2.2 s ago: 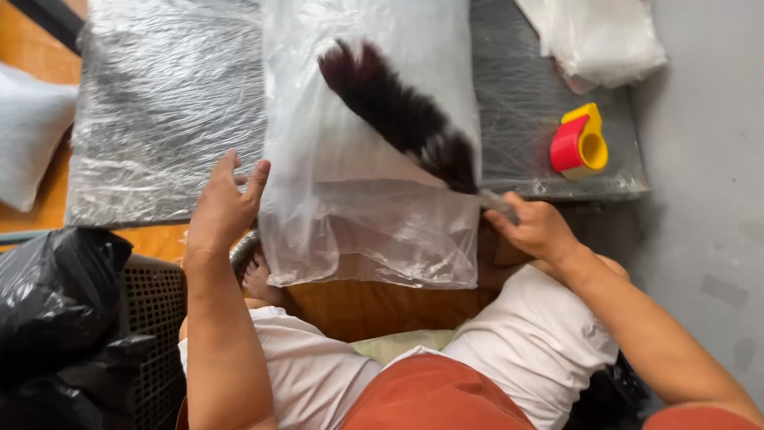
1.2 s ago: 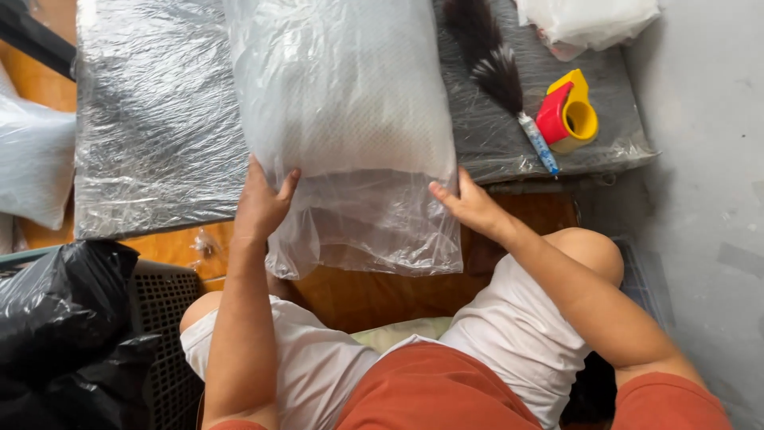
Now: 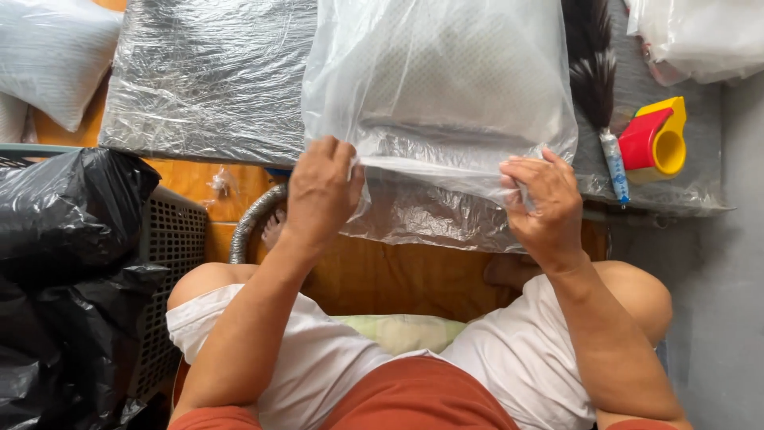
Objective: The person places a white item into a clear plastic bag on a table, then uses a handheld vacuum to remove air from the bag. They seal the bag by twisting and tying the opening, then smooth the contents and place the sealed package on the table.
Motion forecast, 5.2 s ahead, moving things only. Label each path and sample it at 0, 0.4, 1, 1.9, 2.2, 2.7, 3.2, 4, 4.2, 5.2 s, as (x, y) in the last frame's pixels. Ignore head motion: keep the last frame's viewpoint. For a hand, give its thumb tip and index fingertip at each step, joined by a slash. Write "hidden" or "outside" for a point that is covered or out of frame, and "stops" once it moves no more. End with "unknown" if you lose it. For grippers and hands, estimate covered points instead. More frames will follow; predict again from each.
clear plastic bag with white pillow: (442, 90) (436, 90) (430, 101) (434, 107) (432, 110) (437, 113) (443, 111) (432, 106) (434, 105) (465, 106)
left hand: (357, 167)/(351, 158) (365, 171)/(345, 174) (345, 173)/(357, 151) (357, 195)/(349, 205) (336, 190)/(345, 148) (389, 209)/(391, 189) (394, 184)/(387, 178) (470, 187)/(466, 182) (454, 205)/(469, 173) (421, 190)/(434, 164)
right hand: (502, 179)/(500, 170) (429, 268)/(429, 255) (477, 200)/(455, 183) (501, 205)/(478, 197) (501, 210)/(471, 198) (516, 197)/(505, 184) (533, 194)/(528, 180) (478, 199)/(490, 178) (469, 212)/(492, 175) (466, 249)/(511, 203)

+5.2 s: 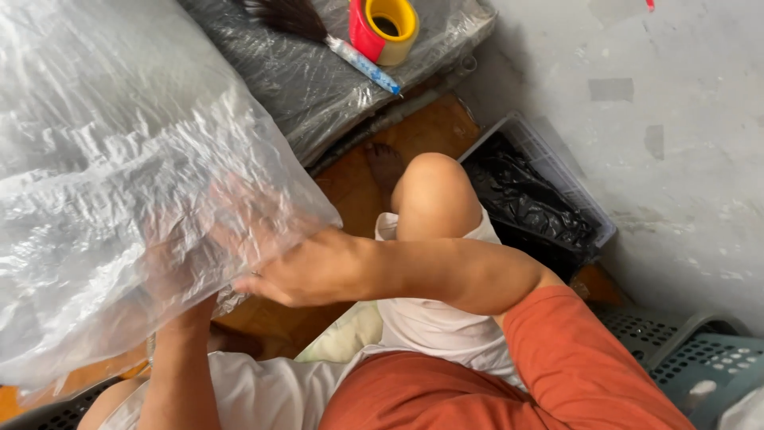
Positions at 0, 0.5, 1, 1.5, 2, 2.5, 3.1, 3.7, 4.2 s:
clear plastic bag with white pillow: (119, 155) (98, 156) (74, 142) (80, 145) (72, 150) (74, 144) (82, 157) (64, 163) (56, 159)
gray vacuum hose with white nozzle: (400, 111) (428, 110) (441, 110) (449, 110) (424, 104) (305, 243) (340, 212) (336, 204) (342, 199)
left hand: (226, 227)/(209, 199) (253, 241)/(221, 188) (281, 212)/(236, 182) (260, 198)/(247, 191) (236, 197)/(224, 190) (238, 183)/(224, 175) (251, 184)/(230, 179) (236, 176)/(222, 175) (220, 175)/(209, 175)
right hand: (231, 293)/(213, 228) (473, 59)/(473, 55) (442, 66)/(462, 53) (440, 116)/(461, 96) (398, 119)/(416, 86) (250, 318)/(233, 258) (248, 252)/(239, 156) (226, 216)/(250, 175) (245, 194)/(245, 139)

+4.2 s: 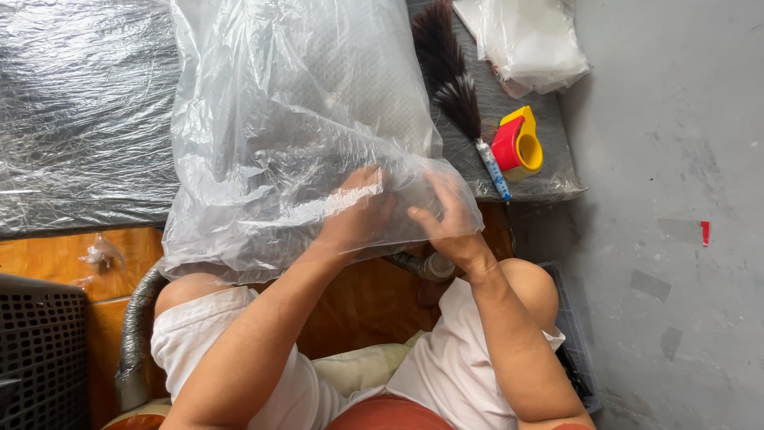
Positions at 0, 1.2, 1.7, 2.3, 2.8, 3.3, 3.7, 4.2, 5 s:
clear plastic bag with white pillow: (308, 113) (304, 111) (306, 111) (307, 112) (312, 104) (315, 107) (321, 102) (319, 101) (314, 100)
gray vacuum hose with white nozzle: (432, 253) (429, 247) (426, 251) (437, 259) (433, 256) (424, 247) (419, 238) (416, 240) (409, 252)
left hand: (398, 187)/(392, 182) (392, 186)/(386, 184) (409, 185)/(402, 173) (404, 207)/(405, 202) (431, 247)/(418, 231) (443, 248)/(410, 210) (446, 235)/(413, 192) (447, 240)/(417, 193) (437, 234)/(398, 213)
right hand: (405, 209)/(423, 174) (408, 199)/(430, 162) (403, 198)/(423, 172) (410, 188)/(429, 165) (408, 182)/(433, 173) (413, 167)/(426, 155) (433, 168)/(429, 148) (420, 177)/(416, 167) (424, 185)/(425, 178)

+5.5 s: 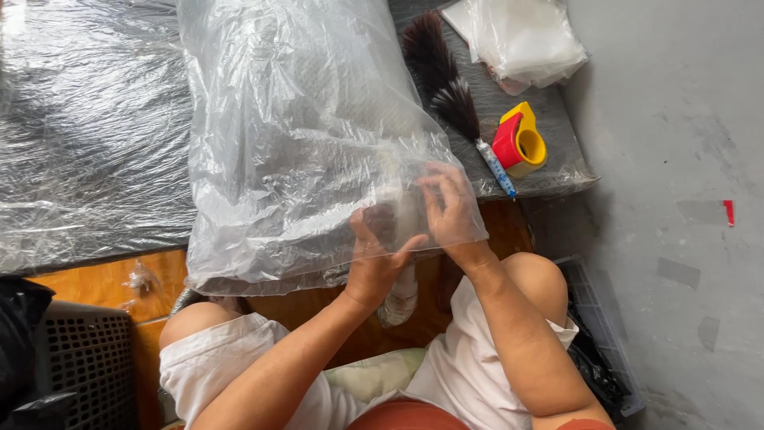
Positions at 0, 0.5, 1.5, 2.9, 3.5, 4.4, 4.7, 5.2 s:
clear plastic bag with white pillow: (310, 119) (310, 123) (310, 127) (302, 122) (309, 125) (309, 135) (310, 132) (310, 140)
gray vacuum hose with white nozzle: (406, 260) (408, 266) (401, 269) (394, 279) (406, 273) stops
left hand: (427, 241)/(379, 211) (431, 239)/(393, 203) (421, 233)/(392, 205) (419, 237)/(397, 201) (400, 251)/(381, 208) (345, 218)/(340, 201) (346, 228)/(331, 222) (275, 251)/(260, 247)
right hand: (420, 186)/(421, 184) (427, 178)/(431, 164) (492, 180)/(500, 171) (379, 212)/(379, 206) (388, 212)/(388, 205) (387, 210)/(385, 202) stops

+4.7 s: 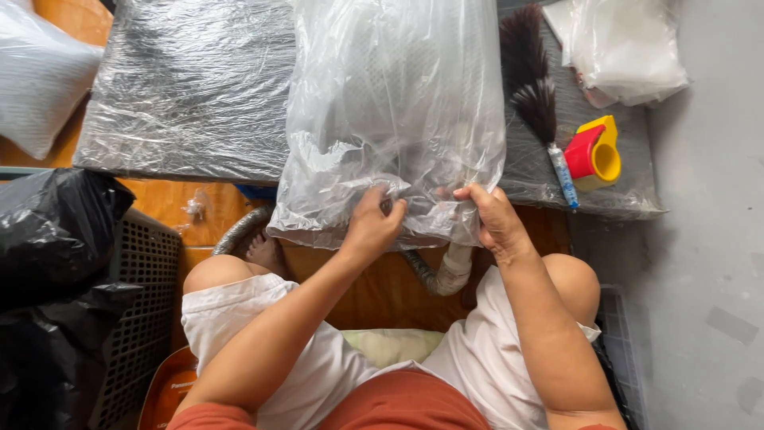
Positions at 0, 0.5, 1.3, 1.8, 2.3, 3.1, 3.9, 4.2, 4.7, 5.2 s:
clear plastic bag with white pillow: (396, 102) (396, 109) (399, 104) (399, 98) (395, 98) (391, 91) (398, 86) (399, 79) (401, 70) (401, 56)
gray vacuum hose with white nozzle: (457, 260) (456, 260) (458, 258) (459, 261) (451, 259) (446, 259) (445, 260) (442, 258) (435, 259) (425, 254)
left hand: (408, 201)/(393, 193) (340, 207)/(326, 200) (333, 140)/(334, 119) (377, 225)/(355, 172) (409, 227)/(409, 241) (387, 227)/(377, 228) (345, 203)/(344, 196) (361, 159)/(352, 182) (395, 188)/(391, 190) (392, 198)/(382, 191)
right hand: (453, 193)/(453, 183) (453, 194)/(452, 182) (450, 197)/(448, 182) (449, 199)/(446, 184) (446, 190)/(445, 181) (431, 209)/(439, 188) (424, 207)/(434, 184) (425, 203)/(433, 185) (409, 198)/(419, 179) (405, 188)/(409, 181)

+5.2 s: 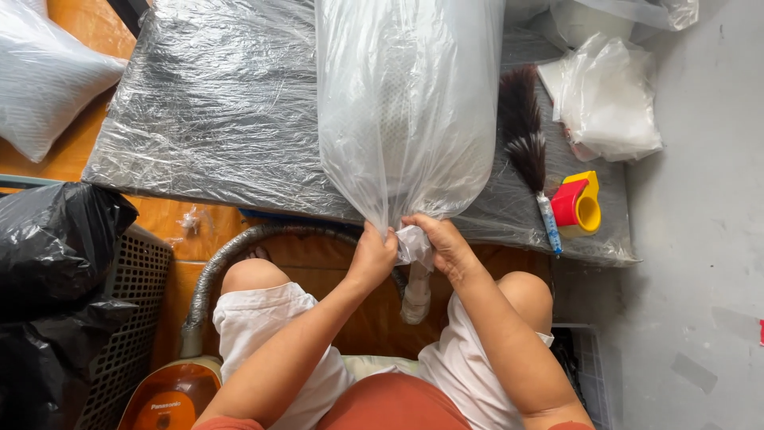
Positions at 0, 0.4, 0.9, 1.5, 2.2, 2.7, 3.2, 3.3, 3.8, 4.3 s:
clear plastic bag with white pillow: (408, 102) (406, 105) (407, 111) (412, 86) (417, 84) (412, 87) (403, 92) (396, 102) (366, 178) (368, 187)
gray vacuum hose with white nozzle: (418, 287) (409, 281) (408, 276) (407, 283) (414, 290) (412, 292) (410, 290) (409, 290) (393, 306) (393, 304)
left hand: (390, 231)/(380, 223) (399, 244)/(390, 231) (387, 244)/(376, 234) (381, 189)/(372, 191) (404, 196)/(387, 195) (415, 239)/(395, 225) (368, 286)/(359, 260) (333, 301)/(328, 281) outside outside
right hand: (403, 222)/(407, 215) (386, 211)/(391, 204) (369, 215)/(380, 208) (386, 207)/(388, 199) (397, 221)/(395, 218) (400, 214)/(402, 226) (401, 211)/(409, 220) (403, 209)/(412, 218) (391, 227)/(405, 237) (391, 225)/(405, 234)

